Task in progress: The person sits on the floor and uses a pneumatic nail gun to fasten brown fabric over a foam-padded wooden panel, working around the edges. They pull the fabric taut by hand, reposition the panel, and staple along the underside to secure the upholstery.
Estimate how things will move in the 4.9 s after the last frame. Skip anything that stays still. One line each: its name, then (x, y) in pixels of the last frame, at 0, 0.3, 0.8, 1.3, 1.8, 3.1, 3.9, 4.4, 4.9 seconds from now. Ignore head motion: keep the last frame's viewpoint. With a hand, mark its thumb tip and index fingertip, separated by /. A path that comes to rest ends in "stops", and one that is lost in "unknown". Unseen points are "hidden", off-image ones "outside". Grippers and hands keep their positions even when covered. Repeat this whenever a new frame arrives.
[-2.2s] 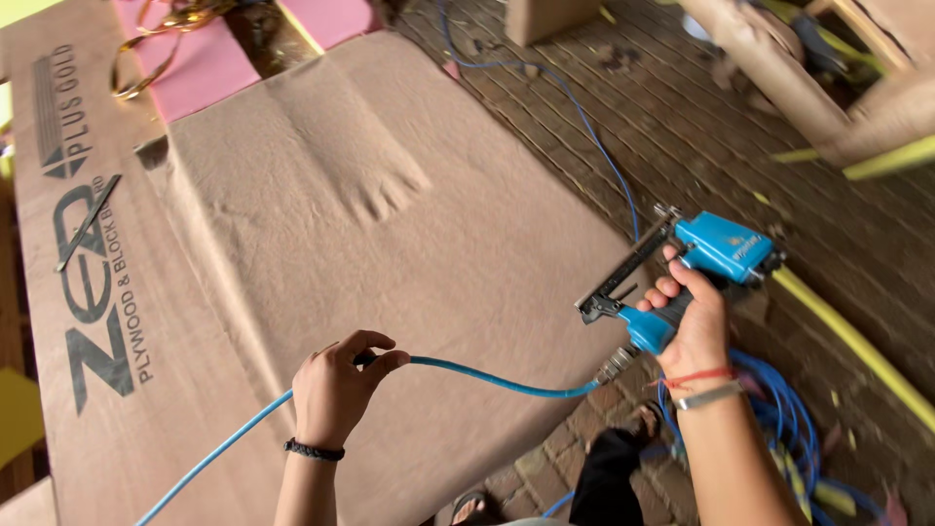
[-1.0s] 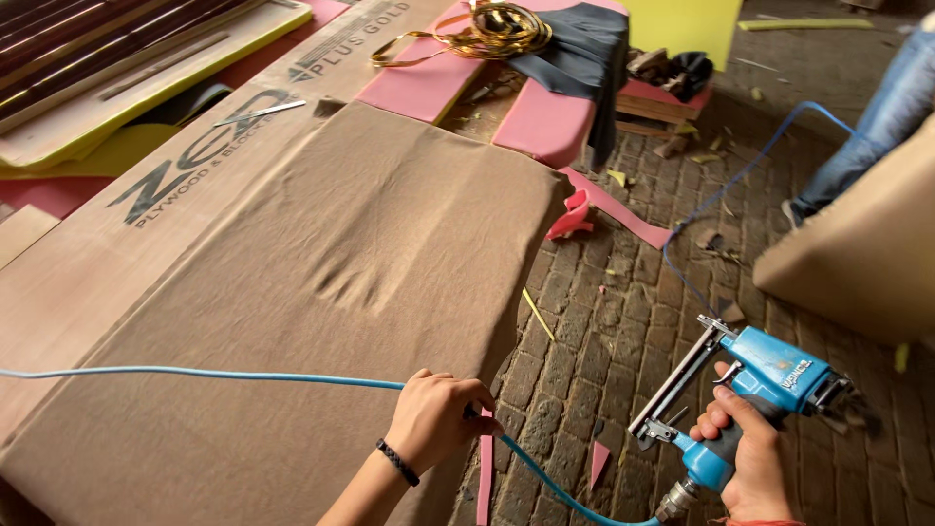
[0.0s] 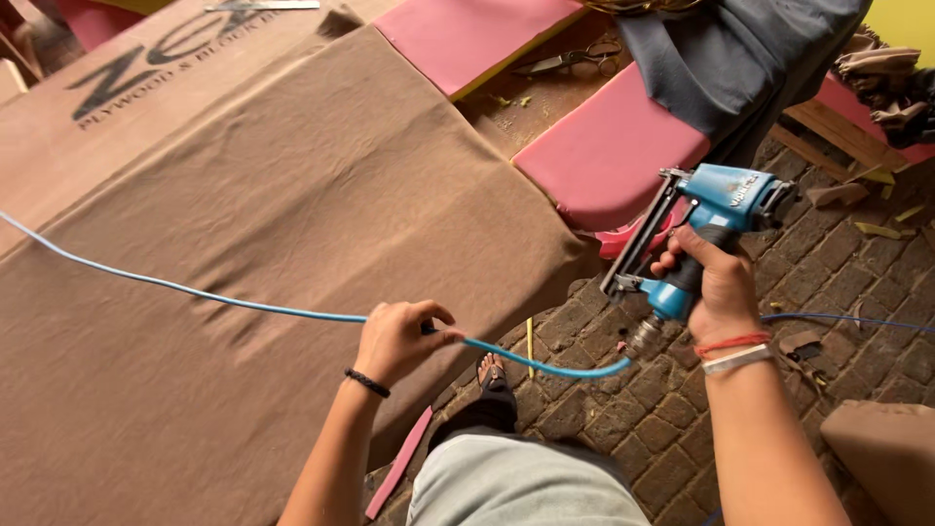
blue pneumatic staple gun: (701, 234) (674, 181) (605, 99) (585, 124) (640, 182) (581, 257) (563, 261) (537, 262) (547, 247)
light blue air hose: (329, 317) (328, 269) (343, 229) (375, 268) (486, 331) stops
brown upholstery fabric: (256, 278) (256, 278) (256, 278) (256, 278) (256, 278) (339, 297) (259, 288) (245, 290) (257, 280)
left hand: (463, 335)/(447, 323) (452, 272)/(434, 270) (495, 235)/(479, 243) (451, 257)/(432, 265) (582, 307)/(575, 309) (545, 227)/(530, 227) (491, 229)/(484, 231) (468, 225)/(464, 228) (488, 212)/(480, 211)
right hand: (682, 231)/(685, 232) (673, 165)/(670, 172) (595, 92)/(589, 95) (579, 117)/(574, 117) (647, 170)/(640, 175) (598, 247)/(572, 245) (575, 249)/(553, 246) (545, 250)/(557, 259) (556, 233)/(568, 246)

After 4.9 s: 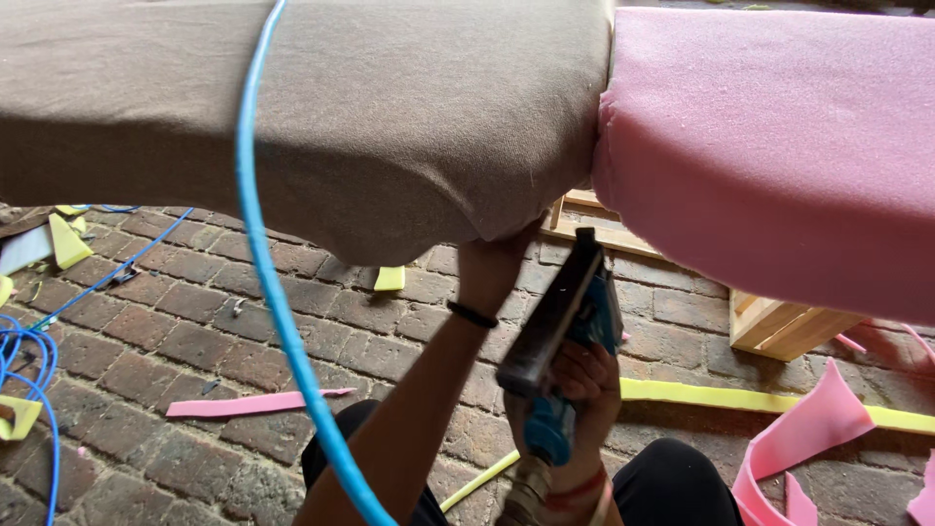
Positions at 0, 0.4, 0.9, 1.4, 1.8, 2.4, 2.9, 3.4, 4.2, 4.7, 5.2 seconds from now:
blue pneumatic staple gun: (565, 336) (589, 357) (576, 312) (571, 290) (577, 333) (568, 373) (496, 353) (510, 353) (508, 314) (521, 363) (476, 397)
brown upholstery fabric: (314, 117) (344, 123) (360, 135) (349, 127) (310, 113) (293, 109) (306, 112) (287, 115) (280, 113) (258, 102) (305, 112)
left hand: (545, 221)/(537, 212) (601, 200)/(606, 206) (603, 212)/(598, 192) (599, 191)/(588, 154) (495, 332)/(445, 243) (524, 279)/(508, 322) (466, 201)/(464, 186) (479, 226)/(483, 206) (514, 156)/(503, 125) (447, 246)/(433, 221) (479, 254)/(471, 252)
right hand: (604, 333)/(603, 372) (638, 361)/(635, 397) (627, 325)/(628, 362) (615, 297)/(621, 336) (625, 339)/(599, 312) (616, 381)/(588, 350) (541, 349)/(544, 388) (556, 345)/(551, 360) (535, 308)/(529, 313) (576, 364)/(557, 361) (549, 394)/(546, 444)

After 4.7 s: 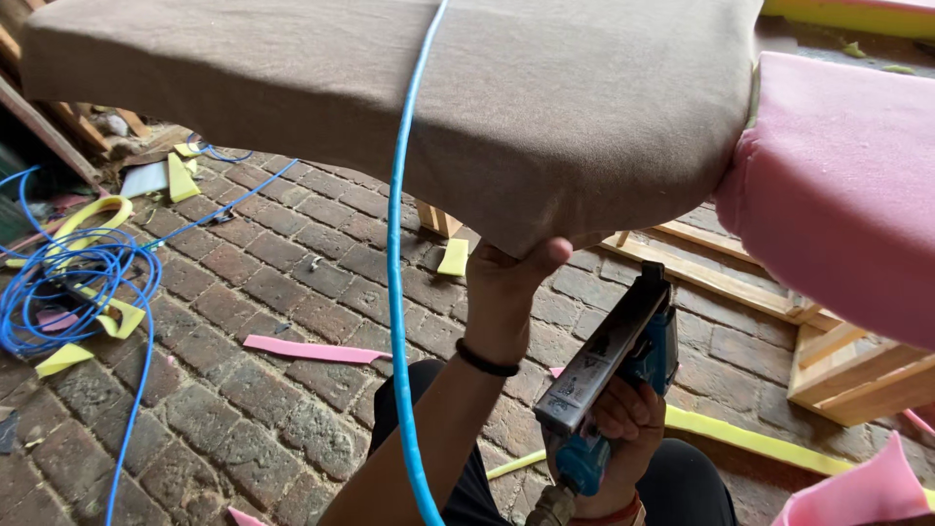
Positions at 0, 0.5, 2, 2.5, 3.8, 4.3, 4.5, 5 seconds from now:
blue pneumatic staple gun: (614, 373) (568, 390) (568, 340) (550, 323) (595, 93) (445, 97) stops
brown upholstery fabric: (402, 95) (435, 109) (447, 113) (427, 103) (346, 8) (346, 8) (346, 8) (443, 143)
left hand: (557, 253)/(544, 228) (574, 266)/(566, 262) (597, 210)/(600, 195) (607, 212)/(604, 179) (367, 238)/(375, 223) (331, 223)/(380, 198) (427, 284)/(500, 248) (507, 303)/(588, 271)
right hand: (651, 387)/(635, 380) (623, 408)/(613, 453) (599, 356)/(595, 390) (584, 341)/(584, 369) (619, 146)/(594, 149) (475, 323)/(464, 342) (525, 467)/(501, 442) (570, 397)/(586, 350)

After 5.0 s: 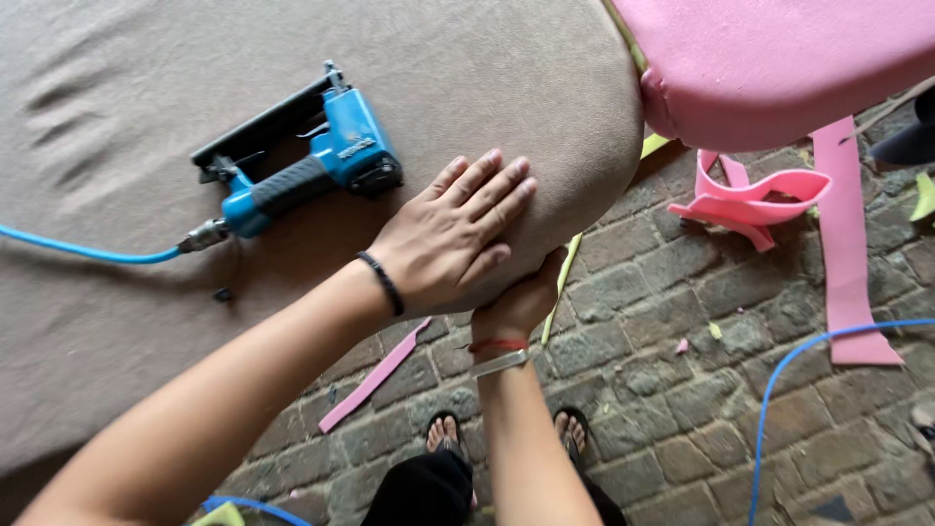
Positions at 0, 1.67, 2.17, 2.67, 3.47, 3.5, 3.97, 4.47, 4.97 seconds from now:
blue pneumatic staple gun: (295, 164) (343, 57) (862, 313) (643, 267) (494, 276) (492, 275) (496, 262) (554, 283) (541, 255)
brown upholstery fabric: (307, 175) (173, 158) (249, 151) (264, 166) (260, 187) (260, 185) (261, 171) (282, 140) (284, 133)
left hand: (507, 249)/(529, 179) (527, 146)/(548, 100) (514, 156)/(563, 120) (505, 177)/(536, 136) (492, 173)/(518, 143) (491, 173)/(517, 142) (487, 173)/(512, 144) (546, 140)/(538, 124) (535, 108)/(533, 98)
right hand: (571, 248)/(545, 206) (352, 40)/(352, 21) (881, 317)/(925, 316) (679, 272)/(671, 267) (522, 254)/(521, 287) (522, 253)/(521, 286) (523, 242)/(524, 267) (576, 264)/(573, 284) (561, 236)/(563, 256)

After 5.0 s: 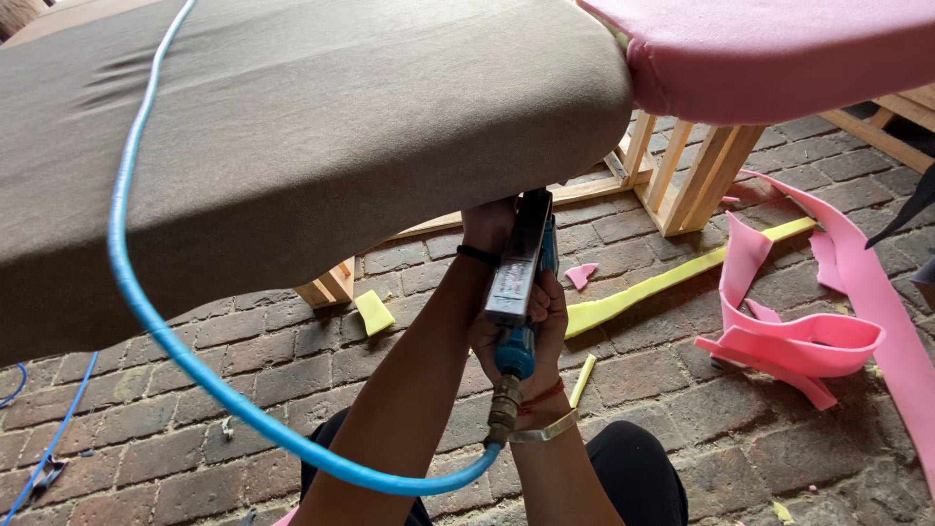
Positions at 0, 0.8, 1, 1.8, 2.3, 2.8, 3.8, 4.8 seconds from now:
blue pneumatic staple gun: (522, 278) (484, 4) (440, 22) (443, 67) (443, 67) (443, 67) hidden (385, 324)
brown upholstery fabric: (299, 146) (161, 144) (161, 144) (188, 148) (219, 146) (144, 168) (94, 172) (160, 169)
left hand: (531, 164)/(530, 158) (241, 229)/(247, 167) (261, 201)/(294, 135) (393, 267)/(447, 193) (423, 254)/(468, 181) (426, 218)/(476, 181) (436, 200)/(490, 163) (413, 214)/(457, 156)
right hand: (547, 275)/(549, 299) outside (480, 24)/(446, 67) (460, 272)/(460, 215) (426, 236)/(421, 205) (433, 94)/(473, 40) unknown

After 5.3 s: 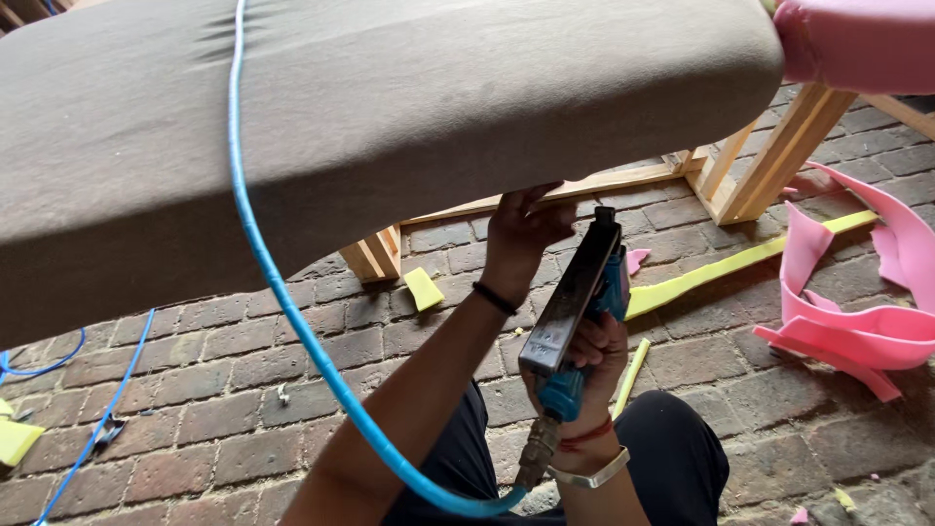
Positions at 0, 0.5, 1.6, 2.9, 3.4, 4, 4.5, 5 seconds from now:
blue pneumatic staple gun: (577, 310) (564, 274) (611, 235) (438, 32) stops
brown upholstery fabric: (351, 124) (371, 123) (260, 91) (260, 91) (191, 155) (179, 137) (210, 117) (194, 116)
left hand: (570, 221)/(560, 191) (566, 168)/(567, 159) (443, 291)/(448, 276) (223, 138)/(218, 97) (381, 182)/(442, 116) (439, 235)/(504, 167) (489, 241)/(554, 183) (457, 250)/(483, 205)
right hand: (612, 314)/(609, 340) (591, 279)/(588, 298) (649, 242)/(617, 214) (431, 34)/(419, 54) (479, 232)/(439, 202) (496, 270)/(498, 213) (477, 243)/(473, 196) (449, 212)/(443, 175)

